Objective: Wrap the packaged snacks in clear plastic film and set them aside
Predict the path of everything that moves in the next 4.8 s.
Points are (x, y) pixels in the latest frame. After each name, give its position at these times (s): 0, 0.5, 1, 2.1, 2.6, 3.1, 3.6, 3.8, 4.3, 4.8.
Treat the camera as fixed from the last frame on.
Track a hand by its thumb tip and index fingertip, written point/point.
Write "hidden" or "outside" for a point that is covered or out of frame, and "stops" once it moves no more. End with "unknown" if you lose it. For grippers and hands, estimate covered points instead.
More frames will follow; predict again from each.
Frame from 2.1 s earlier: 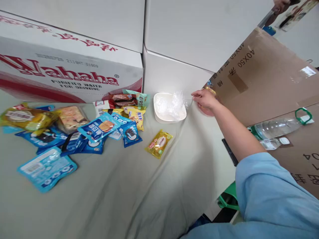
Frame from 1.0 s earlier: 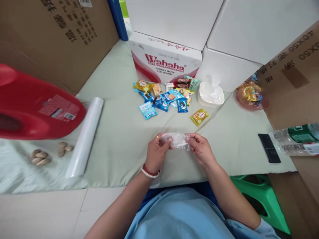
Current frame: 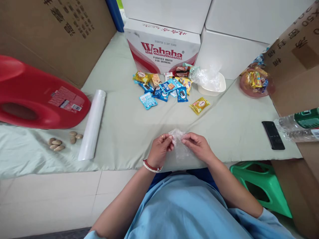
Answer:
clear plastic film sheet: (179, 143) (182, 142) (189, 142) (169, 134) (174, 131) (172, 133) (179, 128) (180, 126) (183, 130) (172, 133)
left hand: (176, 136)/(172, 140) (167, 137)/(161, 138) (182, 140)/(176, 144) (151, 127)/(155, 137) (152, 124)/(152, 134) (149, 129)/(149, 135) (153, 133)/(151, 133) (156, 140)/(151, 137) (174, 135)/(178, 132) (158, 131)/(159, 121)
right hand: (182, 139)/(181, 141) (192, 129)/(192, 133) (202, 130)/(202, 133) (179, 144)/(177, 135) (195, 124)/(197, 129) (193, 109)/(194, 109) (183, 152)/(175, 149) (171, 139)/(166, 133) (160, 148)/(155, 136) (186, 137)/(182, 135)

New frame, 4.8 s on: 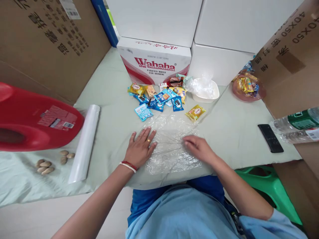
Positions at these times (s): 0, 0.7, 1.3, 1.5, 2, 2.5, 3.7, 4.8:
dark blue cookie packet: (177, 104) (177, 104) (178, 120) (190, 111) (170, 138) (169, 141) stops
dark blue cookie packet: (153, 104) (153, 104) (153, 104) (153, 104) (153, 104) (153, 104) (170, 137) (168, 140)
left hand: (156, 142)/(156, 131) (156, 143)/(154, 130) (158, 145)/(154, 130) stops
right hand: (185, 147)/(180, 145) (183, 107)/(181, 106) (179, 123)/(176, 118) (189, 112)/(186, 110) (169, 137)/(168, 129) (172, 146)/(165, 136) (173, 134)/(180, 134) (172, 144)/(164, 135)

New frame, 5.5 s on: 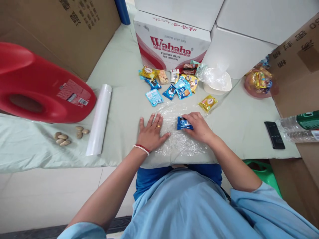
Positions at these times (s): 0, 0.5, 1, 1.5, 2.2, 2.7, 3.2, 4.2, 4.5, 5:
clear plastic film sheet: (179, 133) (179, 133) (180, 129) (178, 125) (178, 124) (176, 126) (181, 124) (179, 120) (180, 121) (181, 124)
dark blue cookie packet: (184, 125) (184, 128) (184, 128) (184, 128) (173, 127) (180, 129) (183, 129) (189, 130) (188, 130) (181, 127)
dark blue cookie packet: (184, 122) (185, 126) (185, 126) (185, 126) (175, 124) (181, 127) (183, 127) (190, 127) (188, 127) (179, 124)
left hand: (170, 132)/(164, 116) (161, 142)/(166, 132) (157, 148)/(156, 151) (160, 142)/(161, 144) (160, 142)/(159, 144) (158, 143)/(156, 145) (157, 137)/(157, 139) (183, 131)/(191, 128) (185, 128)/(189, 126) (179, 130)/(183, 131)
right hand: (184, 129)/(180, 117) (199, 146)/(194, 138) (203, 138)/(201, 139) (196, 132)/(196, 128) (173, 130)/(173, 119) (183, 133)/(179, 122) (199, 139)/(195, 137) (184, 109)/(184, 103) (183, 109)/(183, 108) (184, 126)/(179, 126)

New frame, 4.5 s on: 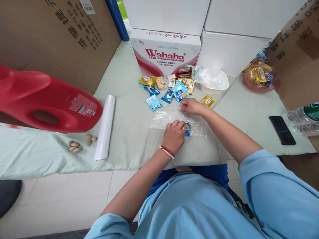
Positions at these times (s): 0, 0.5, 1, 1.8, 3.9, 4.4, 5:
clear plastic film sheet: (178, 122) (179, 125) (178, 125) (183, 127) hidden hidden (257, 81)
clear plastic film sheet: (209, 77) (209, 77) (209, 77) (209, 77) (209, 77) (209, 77) (187, 116)
dark blue cookie packet: (187, 131) (180, 128) (176, 126) (179, 127) hidden hidden hidden
dark blue cookie packet: (187, 128) (178, 125) (176, 124) (178, 125) hidden hidden hidden
left hand: (184, 129)/(188, 126) (178, 131)/(182, 132) unknown
right hand: (181, 111)/(181, 110) (182, 127)/(178, 127) (179, 133)/(172, 131) (188, 122)/(187, 114) unknown

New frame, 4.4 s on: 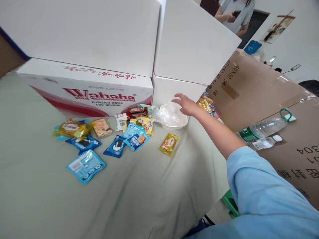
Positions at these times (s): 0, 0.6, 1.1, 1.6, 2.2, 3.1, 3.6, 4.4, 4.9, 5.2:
clear plastic film sheet: (168, 114) (148, 190) (144, 211) (149, 207) (150, 203) (141, 213) (149, 211) (150, 204) (147, 199) (149, 196)
right hand: (179, 108)/(173, 103) (144, 187)/(143, 181) (143, 205)/(144, 194) (149, 194)/(154, 190) (155, 193)/(160, 192) (156, 196)/(157, 193) (157, 199)/(157, 196) (170, 193)/(167, 186) (171, 213)/(162, 215) (170, 212)/(160, 216)

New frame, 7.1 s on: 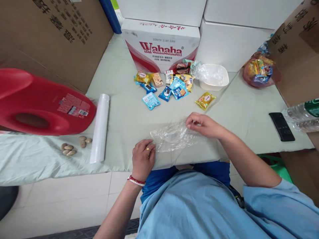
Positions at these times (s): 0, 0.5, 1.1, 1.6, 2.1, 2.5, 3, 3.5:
clear plastic film sheet: (173, 137) (180, 132) (179, 125) (176, 129) (180, 132) (180, 136) stops
dark blue cookie packet: (165, 94) (165, 94) (165, 94) (165, 94) (165, 94) (165, 94) (171, 78) (178, 128)
left hand: (153, 147)/(155, 146) (153, 155)/(158, 153) (180, 133)/(180, 124) (155, 124)/(148, 115) (162, 125)/(158, 115) (165, 129)/(158, 116) stops
right hand: (187, 126)/(187, 128) (173, 100)/(173, 101) (185, 126)/(183, 117) (194, 131)/(195, 120) (179, 145)/(176, 133) (181, 98)/(178, 100) (175, 82)/(167, 77) (178, 117)/(182, 116)

